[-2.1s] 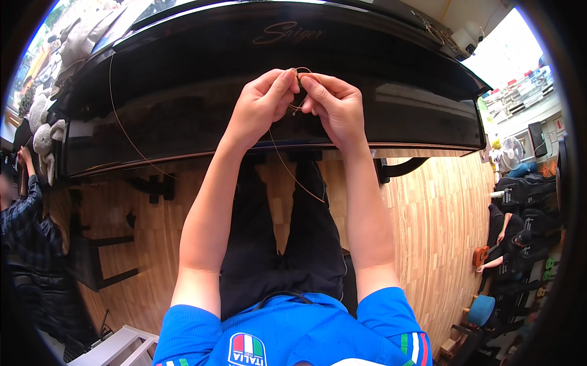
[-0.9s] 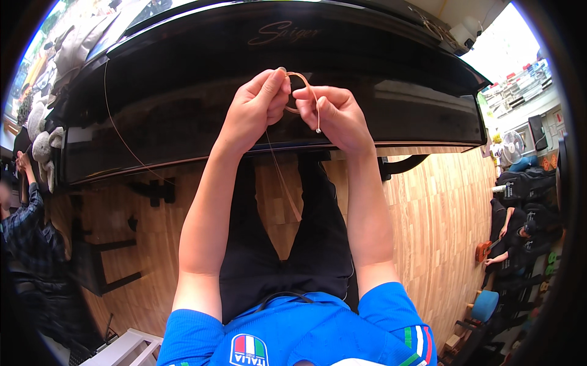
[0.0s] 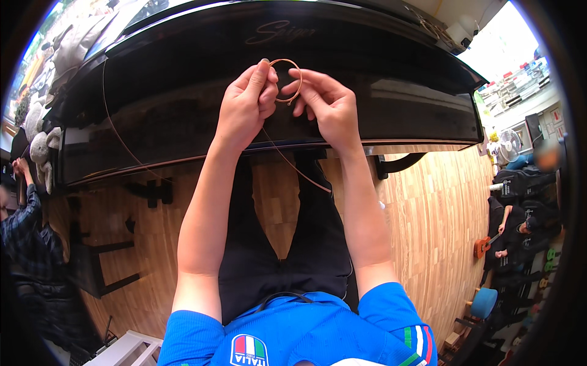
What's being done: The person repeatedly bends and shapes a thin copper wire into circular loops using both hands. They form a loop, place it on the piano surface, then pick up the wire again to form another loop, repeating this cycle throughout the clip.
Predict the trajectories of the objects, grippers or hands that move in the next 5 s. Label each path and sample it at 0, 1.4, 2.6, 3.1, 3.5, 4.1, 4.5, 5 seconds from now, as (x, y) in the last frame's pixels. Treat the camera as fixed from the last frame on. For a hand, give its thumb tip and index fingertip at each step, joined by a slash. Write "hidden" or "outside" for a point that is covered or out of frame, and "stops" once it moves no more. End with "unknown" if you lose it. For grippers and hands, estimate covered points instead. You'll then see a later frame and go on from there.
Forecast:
coiled copper wire string: (283, 81) (292, 65) (298, 66) (304, 56) (294, 58) (300, 64) stops
left hand: (260, 64)/(275, 78) (283, 67)/(289, 66) (297, 87)/(298, 69) (294, 76)/(298, 73) (286, 72)/(293, 66) (292, 73)/(295, 70) stops
right hand: (305, 84)/(294, 71) (311, 69)/(305, 71) (315, 68)/(307, 67) (322, 64)/(315, 64) (312, 64)/(305, 67) (314, 70)/(313, 73) (315, 69)/(313, 73) (322, 71)/(314, 71)

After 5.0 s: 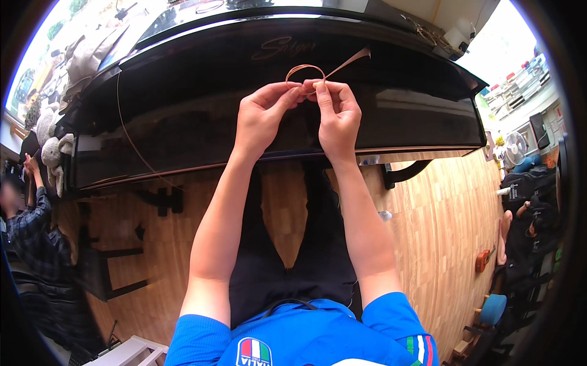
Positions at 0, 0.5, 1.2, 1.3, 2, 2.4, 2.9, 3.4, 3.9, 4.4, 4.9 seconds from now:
coiled copper wire string: (305, 80) (294, 78) (280, 69) (280, 69) (272, 80) (296, 88) (288, 95) (276, 94) (274, 101) stops
left hand: (296, 91)/(298, 83) (300, 98)/(293, 74) (266, 75)/(282, 73) (266, 75)/(281, 73) (252, 74)/(269, 67) (289, 76)/(296, 79) (281, 81)/(289, 83) (274, 80)/(280, 73) (271, 81)/(282, 80) (279, 82)/(289, 87) (272, 78)/(285, 82)
right hand: (322, 84)/(314, 84) (311, 86)/(304, 91) (332, 83)/(322, 70) (334, 82)/(324, 69) (299, 96)/(290, 89) (311, 87)/(303, 77) (328, 82)/(322, 77) (303, 94)/(296, 87) (298, 98)/(290, 90) (287, 109)/(288, 87) (293, 102)/(292, 91)

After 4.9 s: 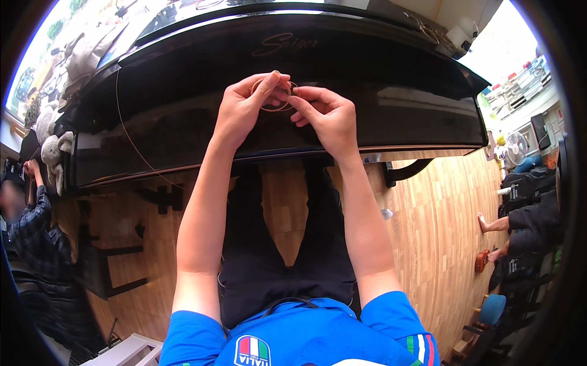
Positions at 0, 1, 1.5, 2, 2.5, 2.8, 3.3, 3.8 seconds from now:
coiled copper wire string: (272, 94) (287, 96) (291, 97) stops
left hand: (274, 75)/(286, 79) (284, 81)/(289, 74) (273, 81)/(271, 74) (284, 90)/(286, 79) (283, 86)/(289, 80) (287, 88)/(283, 72) (282, 89)/(277, 70) (283, 90)/(287, 79)
right hand: (294, 99)/(294, 88) (304, 94)/(297, 84) (308, 90)/(300, 87) stops

